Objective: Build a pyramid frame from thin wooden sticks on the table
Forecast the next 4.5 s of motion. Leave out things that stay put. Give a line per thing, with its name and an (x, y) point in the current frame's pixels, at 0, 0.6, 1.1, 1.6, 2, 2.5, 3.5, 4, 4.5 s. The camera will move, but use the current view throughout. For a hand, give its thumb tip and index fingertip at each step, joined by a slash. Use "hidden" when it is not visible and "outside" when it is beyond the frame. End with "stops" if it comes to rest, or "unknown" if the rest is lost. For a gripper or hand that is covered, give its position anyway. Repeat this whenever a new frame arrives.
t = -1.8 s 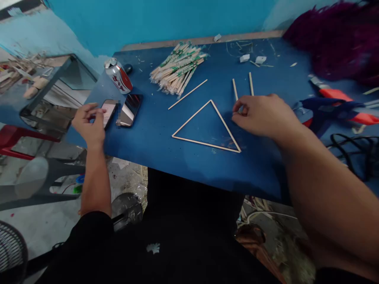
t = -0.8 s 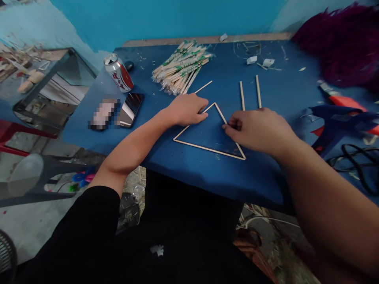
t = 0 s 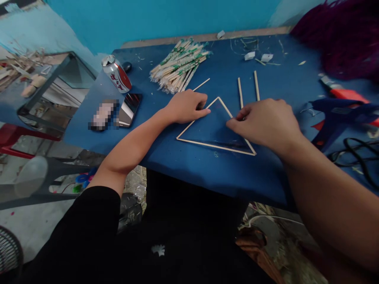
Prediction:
wooden stick triangle: (217, 130) (220, 121) (220, 122) (219, 123) (220, 123) (218, 121) (211, 116) (214, 117) (214, 117)
wooden stick: (240, 95) (240, 95) (240, 95) (240, 95) (240, 95) (240, 95) (255, 97) (247, 93) (246, 93)
left hand: (205, 111)/(199, 112) (209, 104)/(207, 108) (209, 105)/(209, 109) (209, 105)/(209, 109) (209, 106)/(209, 109) (206, 107)/(208, 101) (197, 101)/(205, 94) (226, 126)/(233, 117) (226, 127)/(232, 117)
right hand: (232, 121)/(236, 124) (237, 115)/(239, 118) (236, 116)/(239, 119) (238, 117)/(239, 119) (236, 118)/(239, 120) (236, 119)/(241, 123) (252, 111)/(255, 113) (235, 121)/(243, 120) (234, 121)/(242, 120)

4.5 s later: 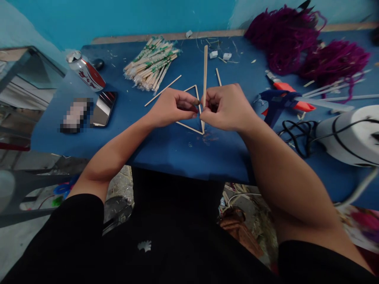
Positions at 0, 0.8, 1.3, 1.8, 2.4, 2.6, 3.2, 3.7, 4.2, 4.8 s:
wooden stick: (219, 78) (219, 78) (219, 78) (221, 88) (200, 40) (212, 23) (194, 44) (200, 38) (198, 42) (197, 49)
left hand: (195, 119)/(199, 110) (182, 92)/(177, 87) (216, 75)/(213, 70) (213, 79)/(210, 74) (214, 81)/(212, 72) (209, 81)/(209, 77) (212, 80)/(210, 75) (214, 80)/(211, 75) (215, 79)/(211, 74) (218, 80)/(212, 74)
right hand: (202, 114)/(207, 113) (205, 117)/(209, 114) (204, 118)/(211, 113) (216, 88)/(222, 88) (200, 70)/(203, 67) (197, 67)/(196, 66) (193, 76)/(192, 77) (193, 74)/(193, 74) (191, 76)/(195, 76) (194, 77)/(198, 80)

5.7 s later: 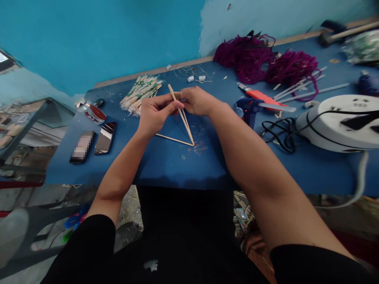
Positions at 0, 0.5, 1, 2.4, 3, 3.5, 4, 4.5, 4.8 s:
wooden stick triangle: (175, 129) (175, 129) (175, 129) (175, 129) (175, 129) (175, 129) (175, 129) (173, 128) (166, 128)
wooden stick: (182, 116) (182, 115) (182, 114) (182, 115) (182, 114) (181, 113) (182, 115) (176, 115) (159, 103)
left hand: (185, 102)/(183, 99) (185, 102)/(182, 104) (185, 102)/(181, 102) (183, 100)/(182, 102) (182, 101)/(182, 98) (184, 102)/(182, 95) (182, 101)/(183, 95) (176, 97)/(177, 103) (157, 83)/(163, 94)
right hand: (174, 105)/(181, 106) (177, 104)/(183, 105) (174, 104)/(180, 105) (179, 104)/(178, 107) (179, 104)/(177, 106) (180, 103)/(177, 108) (180, 104)/(178, 108) (184, 105)/(181, 109) (187, 110)/(187, 115)

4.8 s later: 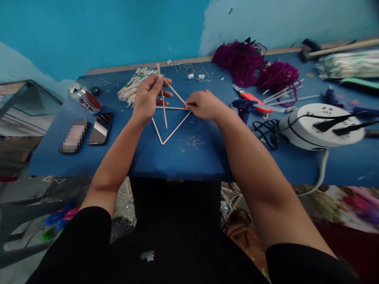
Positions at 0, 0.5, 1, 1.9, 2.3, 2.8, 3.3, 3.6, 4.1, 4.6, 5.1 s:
wooden stick: (163, 95) (142, 86) (140, 100) (153, 103) (157, 104) (161, 105) (162, 105) (162, 105) (164, 106) (162, 103) (161, 103)
wooden stick: (175, 92) (182, 97) (184, 97) (183, 99) (186, 98) (187, 97) (185, 98) (186, 99) (185, 97) stops
left hand: (165, 74)/(167, 86) (141, 65)/(150, 74) (137, 80)/(148, 95) (154, 88)/(160, 96) (159, 92)/(163, 104) (165, 98)/(168, 104) (166, 99)/(170, 105) (167, 100)/(171, 105) (168, 106)/(172, 89) (165, 107)/(174, 83) (163, 104)/(172, 81)
right hand: (186, 106)/(186, 111) (193, 118)/(191, 123) (194, 121)/(192, 124) stops

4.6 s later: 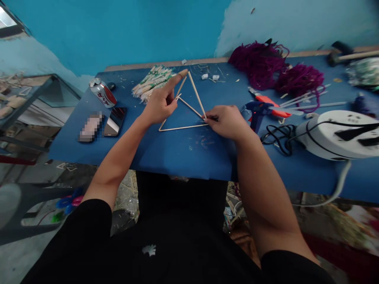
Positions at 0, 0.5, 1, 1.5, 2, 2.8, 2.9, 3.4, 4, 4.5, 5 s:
left hand: (177, 104)/(188, 81) (175, 102)/(186, 80) (175, 100)/(184, 73) (176, 103)/(183, 72) (178, 104)/(183, 75) (177, 104)/(182, 75) (177, 104)/(182, 74) (176, 104)/(182, 72) (177, 103)/(183, 73) (180, 97)/(185, 74) (177, 94)/(188, 76)

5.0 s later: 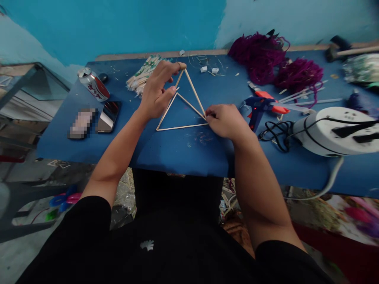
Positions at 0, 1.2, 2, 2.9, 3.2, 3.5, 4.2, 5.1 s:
thin wooden stick: (177, 89) hidden hidden hidden (193, 74) (191, 73) (188, 76) (187, 77)
right hand: (209, 117)/(202, 119) (184, 90)/(181, 91) unknown

